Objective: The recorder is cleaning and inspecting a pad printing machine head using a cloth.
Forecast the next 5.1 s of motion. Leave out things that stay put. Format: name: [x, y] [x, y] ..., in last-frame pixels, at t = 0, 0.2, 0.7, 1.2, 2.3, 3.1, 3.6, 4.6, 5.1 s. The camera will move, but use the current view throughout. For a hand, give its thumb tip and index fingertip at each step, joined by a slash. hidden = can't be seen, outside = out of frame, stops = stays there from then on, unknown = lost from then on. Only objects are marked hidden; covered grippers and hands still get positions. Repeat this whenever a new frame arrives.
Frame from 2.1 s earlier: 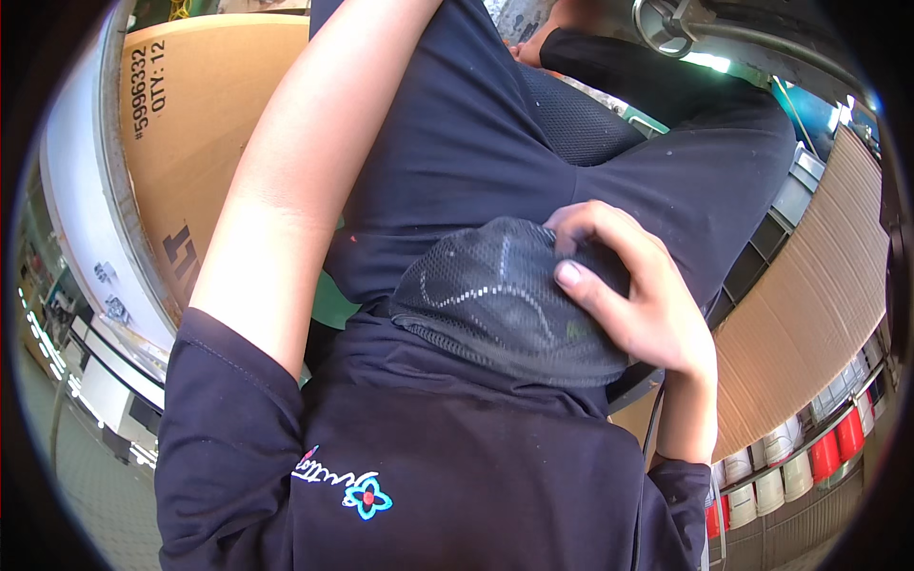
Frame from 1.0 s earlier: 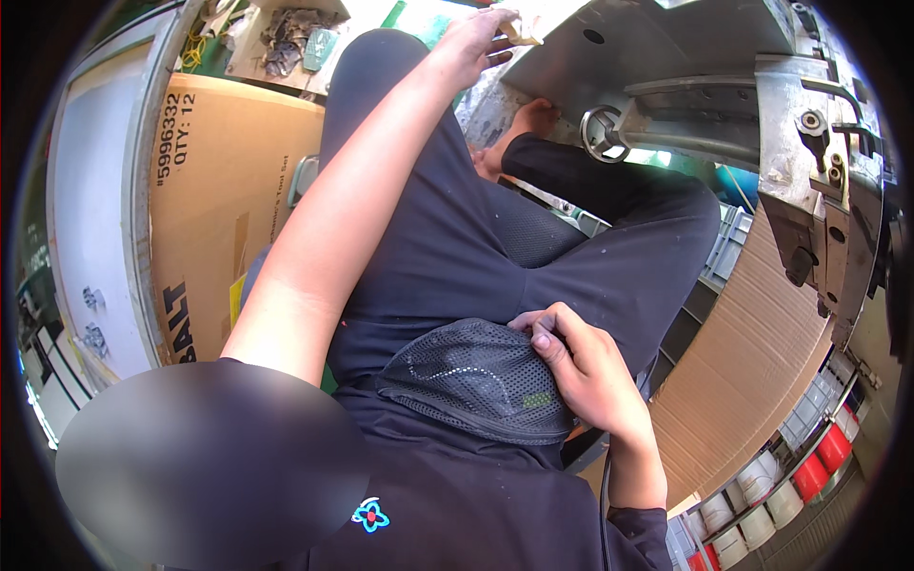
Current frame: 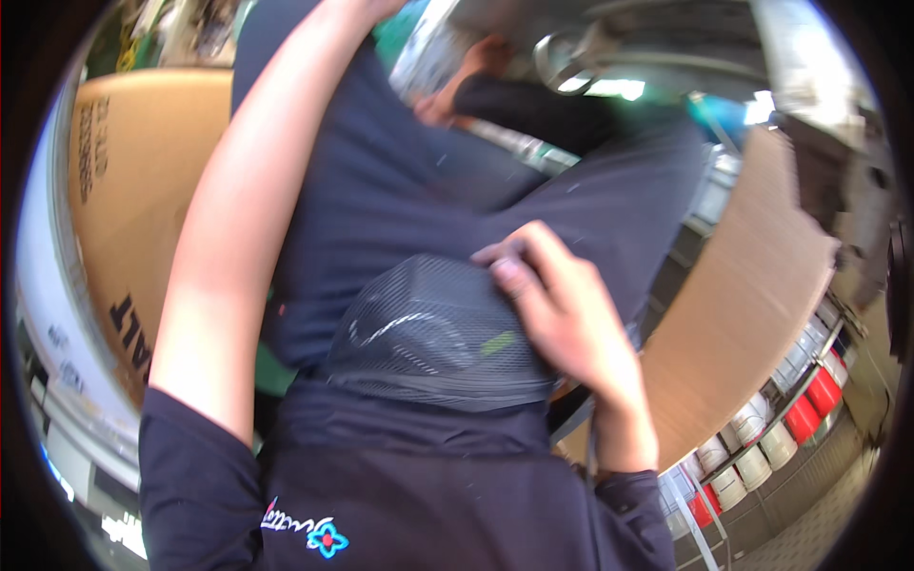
stained cream cleaning cloth: outside outside [499, 18] [636, 165] [822, 366] [884, 304] [849, 116] hidden hidden
left hand: outside outside [514, 10]/[494, 6] [633, 153]/[610, 136] [870, 368]/[880, 364] unknown
right hand: [510, 267]/[509, 264] [505, 261]/[499, 244] [569, 147]/[583, 95] [665, 180]/[680, 163] [862, 312]/[865, 294] [871, 322]/[860, 250] [871, 169]/[859, 154] unknown

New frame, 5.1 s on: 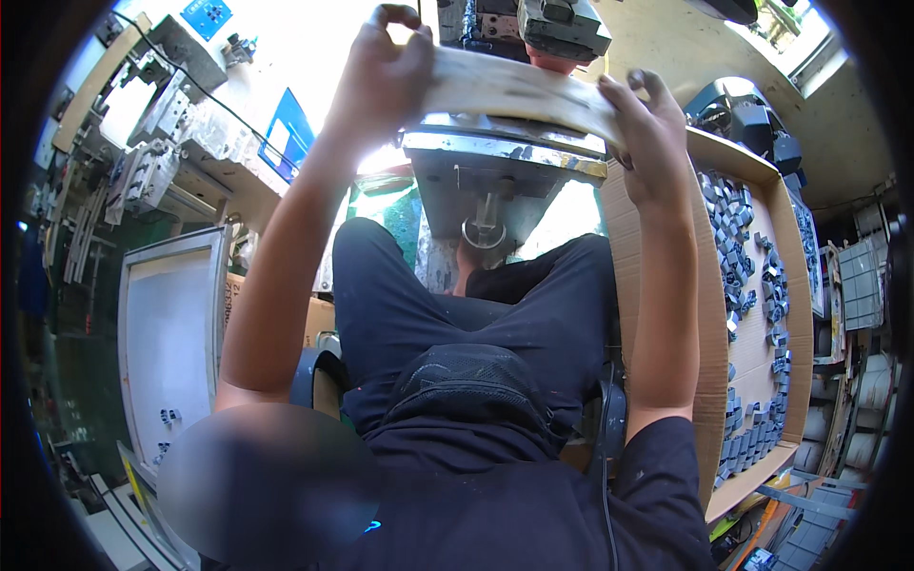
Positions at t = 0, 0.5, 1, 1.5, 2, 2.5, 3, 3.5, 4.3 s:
stained cream cleaning cloth: [517, 90] [545, 145] [585, 112] [577, 116] [610, 112] [540, 178] [589, 232] [556, 246] [529, 90]
left hand: [434, 37]/[419, 33] [475, 108]/[488, 96] [490, 82]/[529, 80] [432, 67]/[508, 74] [477, 54]/[553, 66] [443, 178]/[449, 155] [572, 201]/[587, 234] [504, 241]/[508, 235] [470, 65]/[506, 70]
right hand: [607, 80]/[619, 83] [610, 119]/[603, 108] [616, 99]/[615, 84] [629, 110]/[626, 93] [642, 104]/[640, 91] [595, 136]/[587, 117] [637, 167]/[629, 122] [602, 218]/[621, 183] [571, 99]/[598, 82]

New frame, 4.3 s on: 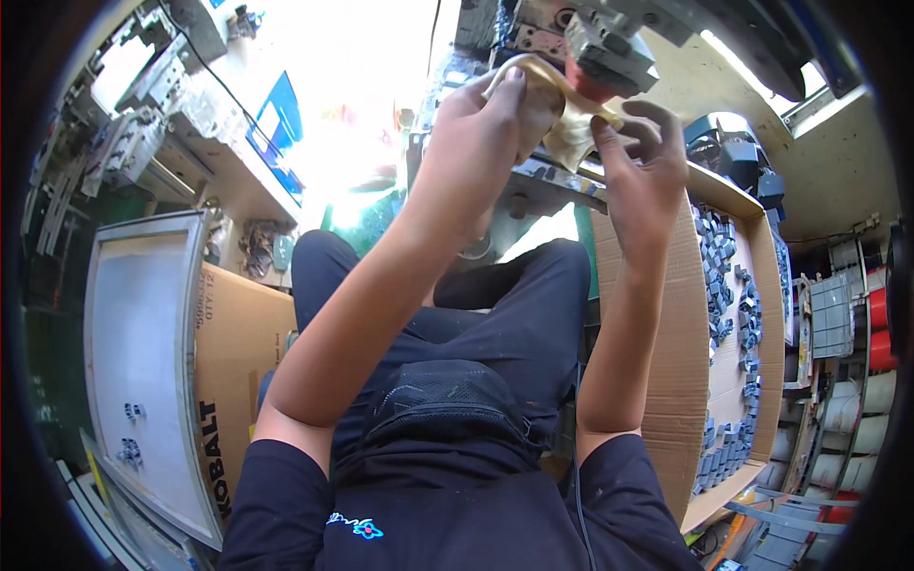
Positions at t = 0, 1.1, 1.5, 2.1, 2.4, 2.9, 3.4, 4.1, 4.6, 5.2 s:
stained cream cleaning cloth: [561, 111] [554, 66] [554, 74] [611, 168] [604, 179] [587, 198] [602, 193] [582, 97] [568, 87] [577, 87]
left hand: [514, 76]/[544, 87] [564, 69]/[588, 73] [588, 74]/[612, 95] [622, 227]/[662, 219] [590, 229]/[646, 220] [539, 257]/[619, 249] [553, 176]/[600, 193] [517, 65]/[560, 75] [502, 22]/[536, 35] [523, 106]/[515, 88]
right hand: [598, 126]/[625, 113] [677, 211]/[685, 195] [673, 204]/[681, 189] [707, 233]/[697, 222] [710, 202]/[701, 188] [675, 154]/[668, 140] [610, 190]/[627, 172] [638, 98]/[632, 90] [607, 101]/[612, 90] [630, 110]/[634, 98]

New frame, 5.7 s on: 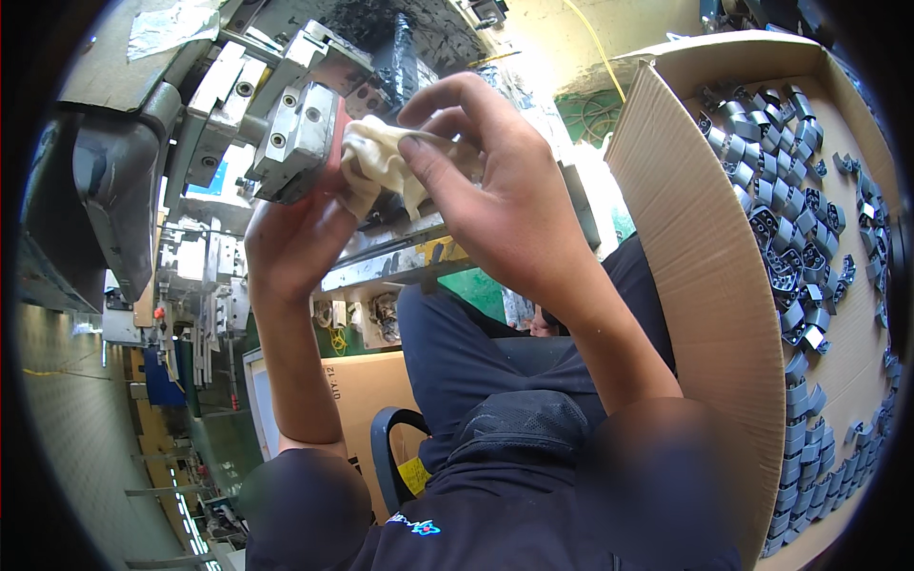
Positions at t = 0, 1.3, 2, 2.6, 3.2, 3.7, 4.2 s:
stained cream cleaning cloth: [380, 160] [393, 139] [375, 197] [388, 150] [361, 217] [363, 332] [408, 345]
left hand: [369, 196]/[362, 168] [314, 153]/[355, 119] [303, 201]/[341, 173] [304, 145]/[353, 114] [285, 218]/[337, 188] [273, 306]/[332, 285] [353, 349]/[379, 337]
right hand: [420, 150]/[420, 125] [427, 129]/[433, 105] [416, 195]/[416, 167] [418, 141]/[420, 118] [412, 240]/[410, 207] [441, 358]/[418, 335] [489, 369]/[470, 342]

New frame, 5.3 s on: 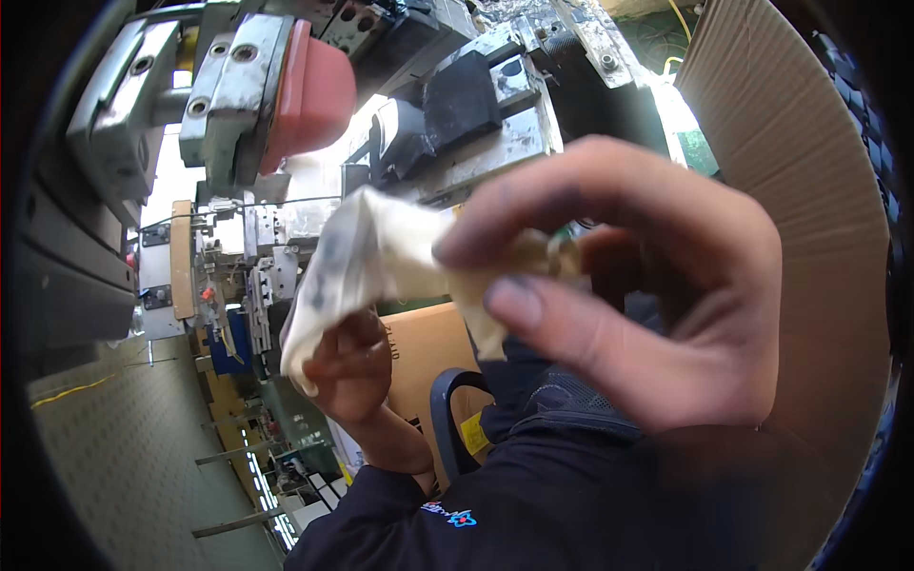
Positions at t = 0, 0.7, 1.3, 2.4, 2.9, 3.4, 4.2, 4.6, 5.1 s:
stained cream cleaning cloth: [388, 257] [392, 41] [379, 312] [409, 383] [406, 299] [454, 51] [458, 67] [421, 52] [424, 68]
left hand: [301, 312]/[327, 256] [309, 139]/[346, 64] [292, 285]/[326, 243] [315, 368]/[374, 325] [300, 261]/[368, 232] [386, 47]/[384, 57] [362, 69]/[364, 80] [342, 63]/[363, 79] [342, 75]/[363, 93]
right hand: [499, 299]/[469, 217] outside [424, 293]/[428, 183] [372, 341]/[396, 260] [359, 217]/[385, 160] outside outside outside outside

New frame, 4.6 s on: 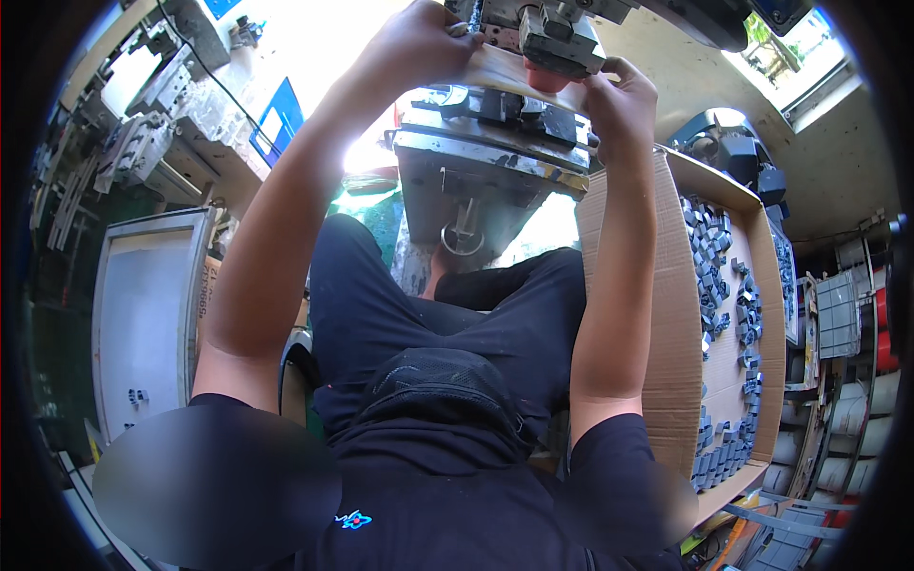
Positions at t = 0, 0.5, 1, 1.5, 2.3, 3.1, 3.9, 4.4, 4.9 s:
stained cream cleaning cloth: [517, 80] [518, 90] [368, 264] [335, 287] [339, 299] [343, 302] [358, 322] [368, 314] [368, 314]
left hand: [487, 41]/[459, 54] [489, 48]/[460, 61] [367, 219]/[361, 221] [333, 242]/[329, 250] [324, 253]/[321, 263] [341, 255]/[339, 268] [380, 281]/[379, 290] [389, 288]/[384, 293] [387, 283]/[383, 286]
right hand: [584, 69]/[583, 72] [592, 72]/[591, 78] [773, 281]/[749, 174] [765, 399]/[775, 240] [760, 400]/[771, 247] [691, 468]/[682, 200] [500, 314]/[508, 242] [525, 285]/[545, 258] [503, 311]/[517, 275]

